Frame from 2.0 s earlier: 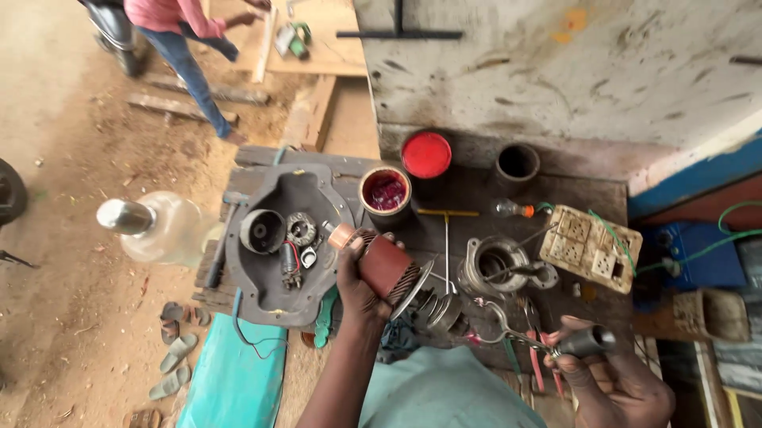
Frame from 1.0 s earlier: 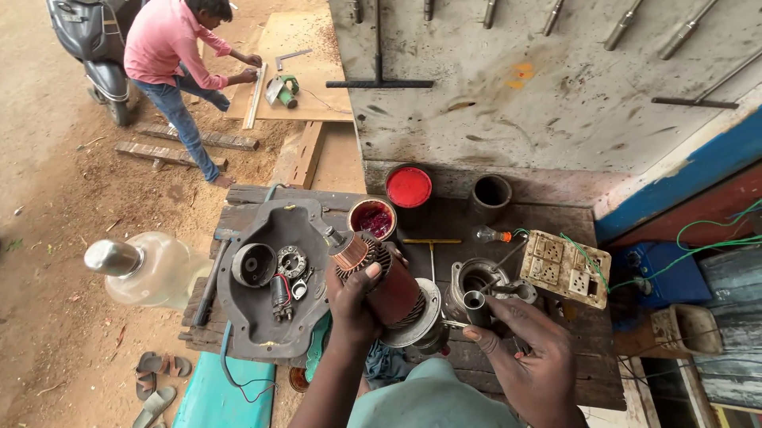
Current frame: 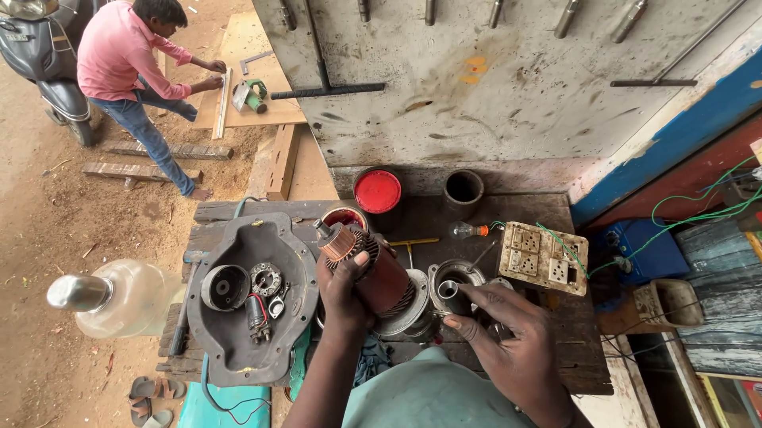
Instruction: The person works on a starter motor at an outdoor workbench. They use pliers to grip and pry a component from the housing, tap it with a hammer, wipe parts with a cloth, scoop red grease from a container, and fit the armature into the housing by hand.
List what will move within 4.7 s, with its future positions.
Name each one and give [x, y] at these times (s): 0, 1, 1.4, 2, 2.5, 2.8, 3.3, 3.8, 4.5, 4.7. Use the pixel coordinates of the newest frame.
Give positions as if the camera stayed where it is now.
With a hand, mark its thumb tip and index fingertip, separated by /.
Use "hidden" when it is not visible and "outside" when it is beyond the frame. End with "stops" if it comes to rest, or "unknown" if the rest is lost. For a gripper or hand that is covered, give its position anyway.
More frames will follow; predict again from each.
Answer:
starter motor armature with copper commutator: [375, 276] [371, 277] [379, 274] [441, 211] [467, 206] [474, 207] [471, 203] [484, 225] [503, 238] [518, 245]
cylindrical solenoid plunger with fork lever: [450, 296] [403, 265] [422, 263] [504, 240] [521, 245] [526, 246] [544, 246] [564, 280] [562, 300] [555, 315]
left hand: [360, 260]/[367, 237] [345, 252]/[363, 250] [360, 248]/[370, 247] [463, 214]/[436, 177] [479, 225]/[479, 183] [479, 223]/[494, 188] [459, 198]/[485, 173] [492, 229]/[495, 188] [528, 253]/[502, 193] [550, 271]/[522, 218]
right hand: [448, 318]/[457, 284] [406, 282]/[414, 255] [427, 281]/[429, 249] [503, 259]/[511, 238] [517, 260]/[522, 241] [514, 264]/[520, 251] [508, 288]/[526, 241] [494, 303]/[544, 267] [495, 322]/[525, 279] [489, 332]/[529, 300]

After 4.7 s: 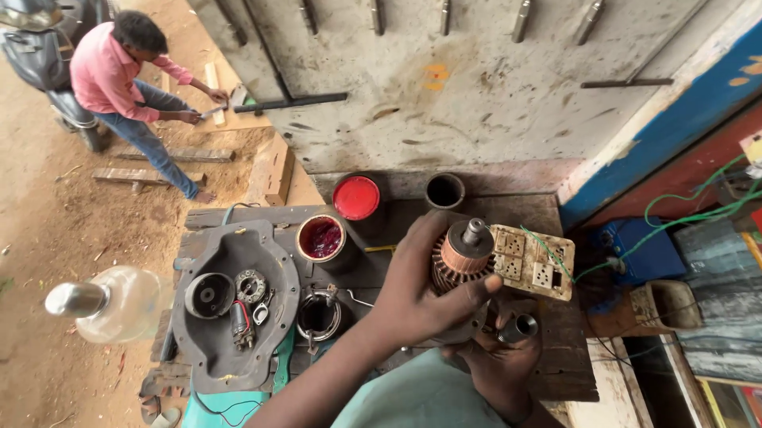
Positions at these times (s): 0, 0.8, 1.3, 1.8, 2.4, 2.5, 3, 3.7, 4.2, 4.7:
starter motor armature with copper commutator: [463, 264] [417, 300] [404, 280] [425, 269] [442, 242] [439, 241] [444, 255] [440, 252] [422, 271] [430, 270]
cylindrical solenoid plunger with fork lever: [518, 329] [490, 354] [499, 340] [513, 323] [519, 302] [511, 297] [504, 294] [500, 290] [482, 312] [477, 319]
left hand: [492, 291]/[469, 235] [461, 323]/[433, 274] [448, 302]/[422, 253] [464, 292]/[446, 247] [480, 268]/[461, 219] [477, 264]/[458, 220] [474, 276]/[459, 236] [467, 274]/[456, 236] [445, 296]/[443, 256] [454, 305]/[455, 261]
right hand: [451, 347]/[493, 314] [425, 358]/[462, 318] [442, 353]/[477, 322] [463, 319]/[489, 314] [479, 294]/[498, 298] [477, 292]/[491, 299] [478, 289]/[485, 291] [474, 284]/[477, 285] [460, 294]/[472, 306] [455, 306]/[468, 310]

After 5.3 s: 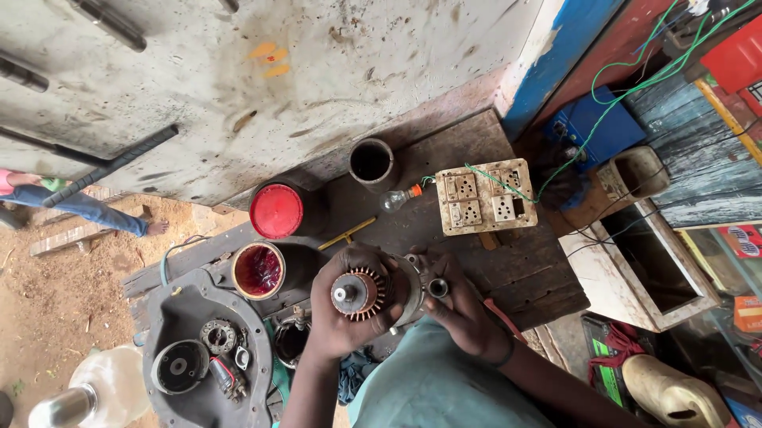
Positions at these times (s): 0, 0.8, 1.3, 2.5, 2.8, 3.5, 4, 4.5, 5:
starter motor armature with copper commutator: [361, 294] [368, 291] [374, 294] [369, 302] [366, 310] [366, 301] [366, 305] [375, 307] [365, 324]
cylindrical solenoid plunger with fork lever: [437, 289] [439, 288] [433, 291] [423, 304] [421, 308] [446, 284] [446, 287] [447, 287] [442, 300]
cast metal starter housing: [413, 271] [414, 294] hidden [427, 283] [422, 281] [422, 282] [422, 282] [424, 272] [414, 273]
left hand: [397, 313]/[382, 273] [404, 308]/[385, 273] [409, 311]/[390, 274] [406, 310]/[384, 275] [403, 313]/[381, 280] [398, 306]/[377, 277] [400, 313]/[376, 278] [408, 323]/[391, 279] [404, 328]/[384, 289]
right hand: [427, 300]/[424, 279] [423, 298]/[423, 281] [414, 300]/[420, 286] [402, 343]/[405, 267] [402, 340]/[404, 263] [426, 294]/[430, 286] [423, 300]/[418, 278] [421, 286]/[421, 283] [417, 292]/[421, 293]

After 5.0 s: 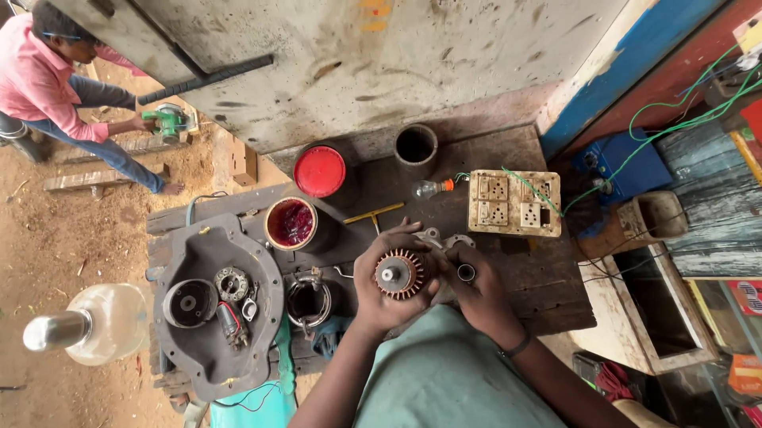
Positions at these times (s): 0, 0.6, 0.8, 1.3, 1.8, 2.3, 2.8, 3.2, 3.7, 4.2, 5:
starter motor armature with copper commutator: [400, 275] [401, 271] [405, 270] [419, 255] [422, 244] [414, 233] [408, 218] [417, 236] [414, 249] [419, 261] [415, 258]
cylindrical solenoid plunger with fork lever: [466, 273] [465, 275] [468, 272] [478, 258] [474, 240] [471, 234] [469, 222] [468, 231] [466, 243] [467, 250] [463, 253]
cast metal starter housing: [438, 247] [436, 244] [439, 235] [451, 234] [450, 228] [441, 266] [432, 268] [437, 269] [439, 273] [440, 285] [439, 279]
left hand: [438, 282]/[423, 244] [437, 286]/[416, 241] [444, 284]/[423, 242] [456, 264]/[437, 222] [460, 246]/[434, 214] [451, 237]/[427, 209] [445, 221]/[420, 201] [451, 240]/[424, 208] [447, 256]/[420, 221] [455, 264]/[425, 225] [450, 267]/[431, 230]
right hand: [442, 263]/[445, 266] [441, 262]/[447, 269] [446, 255]/[449, 262] [455, 240]/[456, 244] [448, 229]/[453, 235] [448, 231]/[454, 234] [449, 222]/[453, 234] [446, 230]/[454, 241] [443, 242]/[447, 243] [444, 244]/[451, 245] [444, 249]/[451, 243]

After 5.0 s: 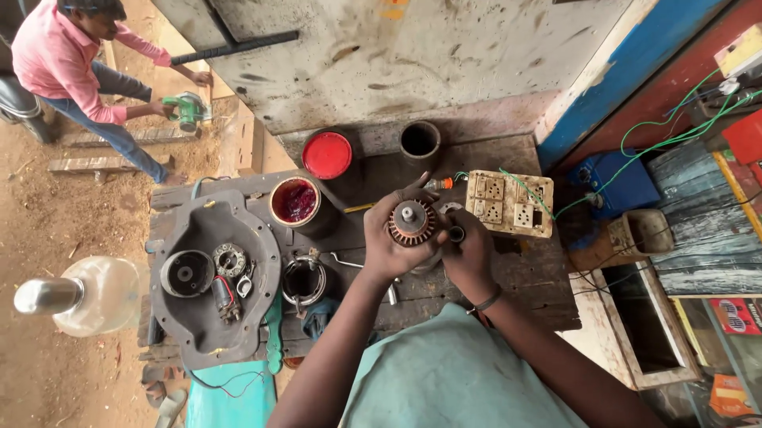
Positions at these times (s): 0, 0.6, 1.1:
cast metal starter housing: [431, 257] [445, 221] [447, 216]

